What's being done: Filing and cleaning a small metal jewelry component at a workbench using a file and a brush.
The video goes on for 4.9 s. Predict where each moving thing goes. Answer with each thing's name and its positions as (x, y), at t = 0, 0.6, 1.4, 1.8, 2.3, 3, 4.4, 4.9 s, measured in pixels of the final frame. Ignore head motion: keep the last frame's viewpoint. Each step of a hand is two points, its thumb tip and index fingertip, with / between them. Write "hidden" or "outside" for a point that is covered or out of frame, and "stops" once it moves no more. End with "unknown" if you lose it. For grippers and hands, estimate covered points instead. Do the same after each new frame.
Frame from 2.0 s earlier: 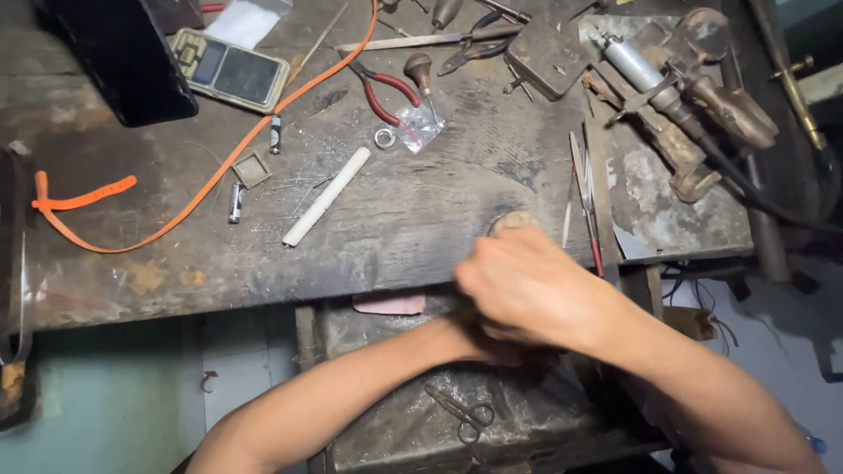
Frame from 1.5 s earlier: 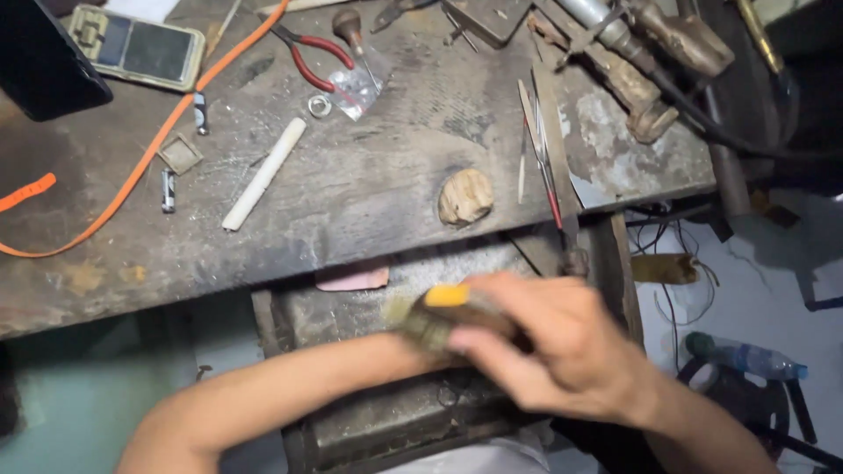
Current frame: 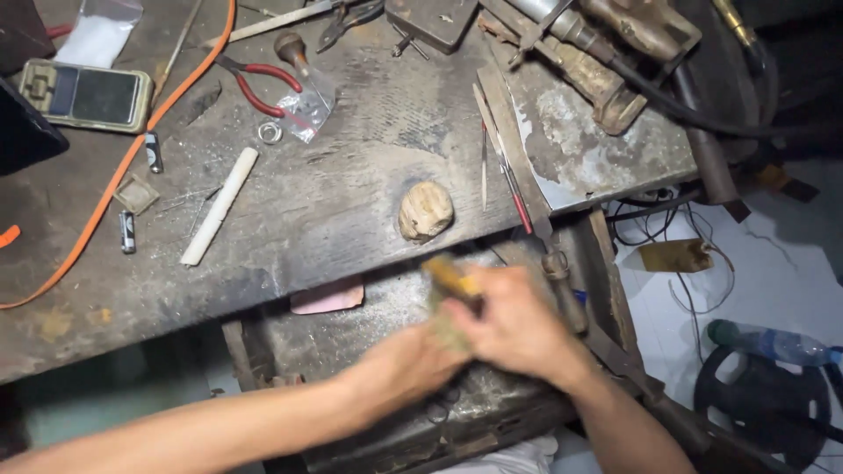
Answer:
wide brush with stubby yellow handle: (452, 300) (473, 291) (434, 320) (477, 277) (327, 232) (287, 193) stops
silver ring: hidden (408, 291) (393, 282) (379, 282) (330, 314) (443, 251) (439, 249) (429, 251)
left hand: (426, 357)/(447, 350) (416, 298)/(407, 282) (400, 288)/(409, 274) (369, 275)/(388, 273) (300, 303)/(350, 312) (419, 225)/(442, 262) (433, 260)/(424, 220) (429, 254)/(413, 215)
right hand: (442, 310)/(428, 277) (477, 306)/(494, 289) (446, 339)/(462, 317) (470, 295)/(496, 284) (348, 243)/(363, 181) (440, 264)/(446, 256) (442, 260)/(448, 250) (437, 250)/(440, 245)

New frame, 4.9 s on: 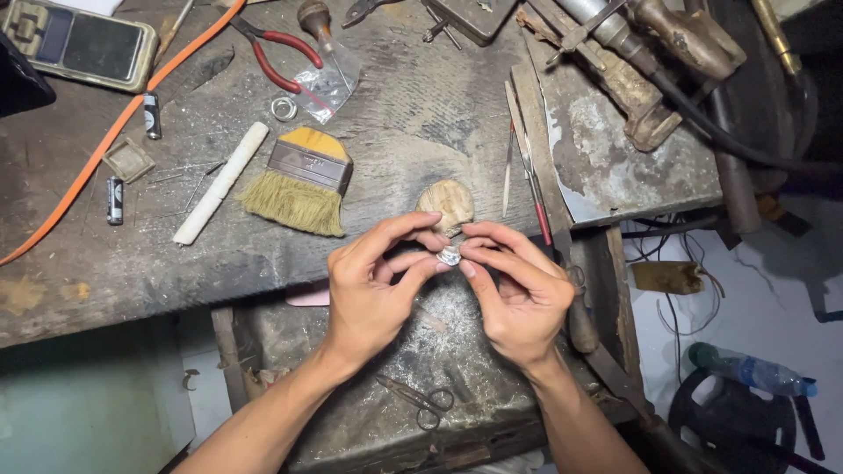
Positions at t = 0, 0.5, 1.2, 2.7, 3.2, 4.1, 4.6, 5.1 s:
silver ring: (449, 255) (450, 256) (449, 257) (454, 254) (458, 261) (447, 248) (424, 243) (442, 243)
left hand: (448, 258)/(436, 215) (448, 259)/(437, 215) (449, 260)/(438, 216) (455, 269)/(449, 238) (457, 273)/(450, 251) (449, 260)/(442, 233) (438, 252)/(429, 219) (445, 267)/(436, 222)
right hand: (458, 255)/(462, 250) (460, 253)/(461, 247) (454, 259)/(461, 246) (464, 259)/(472, 239) (461, 265)/(470, 249) (486, 251)/(485, 273) (469, 249)/(461, 263) (471, 251)/(468, 247)

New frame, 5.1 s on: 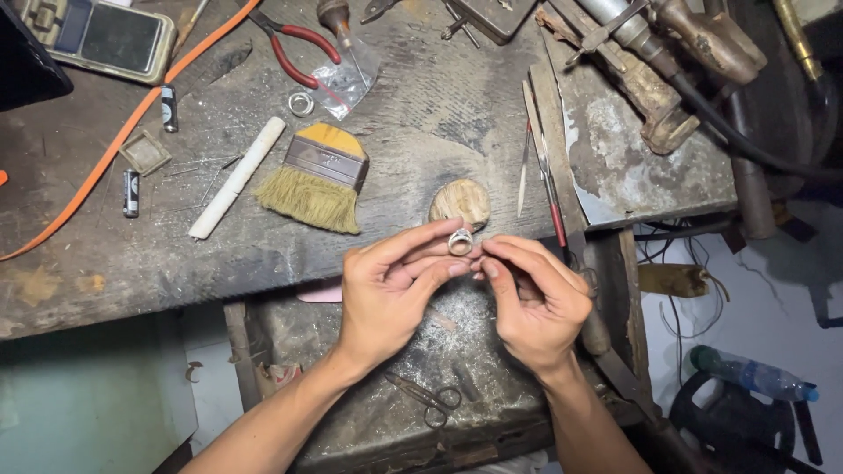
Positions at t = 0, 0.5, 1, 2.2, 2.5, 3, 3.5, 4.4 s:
silver ring: (460, 242) (467, 251) (460, 258) (484, 267) (484, 266) (483, 267) (484, 271) (485, 274)
left hand: (462, 266)/(454, 221) (467, 271)/(461, 226) (467, 267)/(464, 240) (471, 272)/(479, 244) (473, 273)/(481, 244) (471, 273)/(477, 246) (468, 270)/(475, 253) (475, 277)/(476, 245)
right hand: (490, 250)/(487, 246) (498, 258)/(493, 255) (496, 260)/(491, 252) (484, 274)/(497, 254) (484, 274)/(497, 256) (484, 277)/(496, 259) (479, 279)/(493, 271) (489, 275)/(495, 273)

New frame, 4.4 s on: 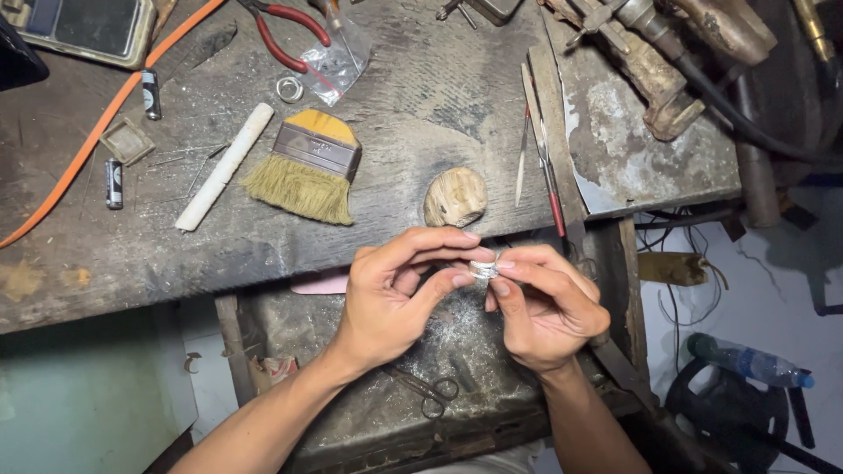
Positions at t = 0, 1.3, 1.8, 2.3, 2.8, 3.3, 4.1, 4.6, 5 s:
left hand: (473, 273)/(474, 240) (475, 263)/(473, 238) (472, 264)/(474, 238) (470, 261)/(470, 238) (467, 255)/(467, 229) (473, 262)/(476, 238) (466, 262)/(476, 248) (466, 270)/(471, 254) (468, 269)/(473, 250)
right hand: (487, 271)/(494, 269) (490, 263)/(492, 267) (497, 262)/(494, 265) (513, 261)/(508, 261) (495, 260)/(495, 261) (500, 259)/(498, 262) (491, 264)/(497, 254) (484, 267)/(494, 266) (480, 268)/(492, 272)

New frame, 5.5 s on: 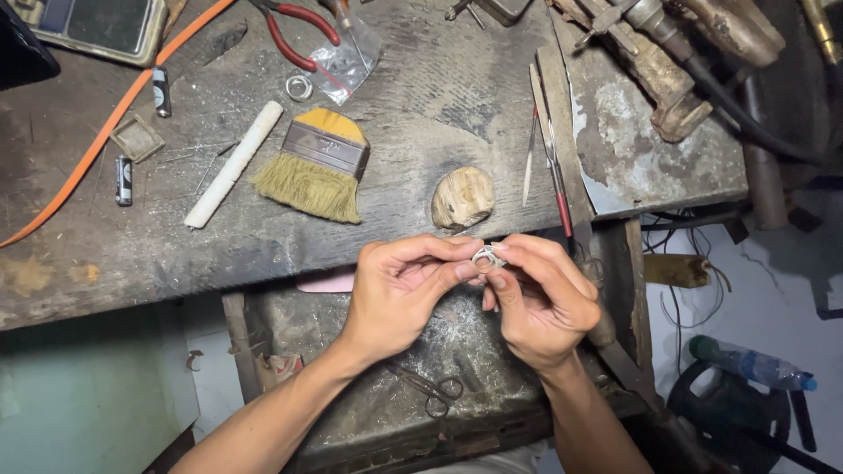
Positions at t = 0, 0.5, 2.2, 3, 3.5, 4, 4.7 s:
silver ring: (486, 257) (474, 245) (429, 223) (433, 240) (438, 243) stops
small jeweler's hammer: hidden hidden hidden (494, 245) (506, 247) (488, 254) (524, 248)
left hand: (469, 265)/(470, 255) (466, 257)/(474, 231) (435, 235)/(438, 206) (439, 252)/(441, 224) (442, 255)/(444, 227) (444, 258)/(447, 230) (446, 255)/(447, 233)
right hand: (488, 260)/(494, 252) (539, 224)/(527, 224) outside (533, 268)/(512, 254) (533, 269)/(525, 261) (531, 280)/(506, 261) (541, 269)/(538, 260)

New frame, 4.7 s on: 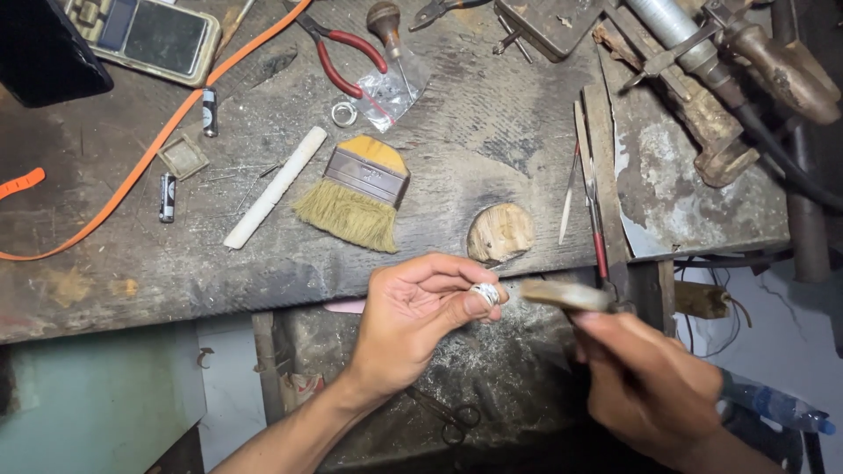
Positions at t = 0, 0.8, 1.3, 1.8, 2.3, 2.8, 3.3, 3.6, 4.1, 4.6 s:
silver ring: (485, 294) (485, 293) (488, 290) (498, 283) (495, 298) (494, 300) (497, 299) (497, 299) (495, 294) (501, 287)
small jeweler's hammer: (569, 300) (562, 308) (554, 299) (556, 281) (597, 275) (537, 289) (566, 289) (549, 297) (554, 283) (588, 267)
left hand: (489, 303)/(491, 279) (491, 304)/(490, 278) (490, 305)/(493, 275) (497, 309)/(505, 263) (490, 308)/(495, 281) (494, 307)/(497, 283) (495, 310)/(498, 282) (495, 311)/(500, 282) (484, 292)/(505, 273) (484, 295)/(505, 270)
right hand: (585, 323)/(585, 316) (587, 332)/(582, 325) (588, 330)/(577, 315) (596, 313)/(581, 296) (608, 322)/(611, 293) (577, 330)/(557, 304) (595, 329)/(591, 300) (581, 334)/(573, 316) (589, 316)/(578, 295) (609, 315)/(603, 280)

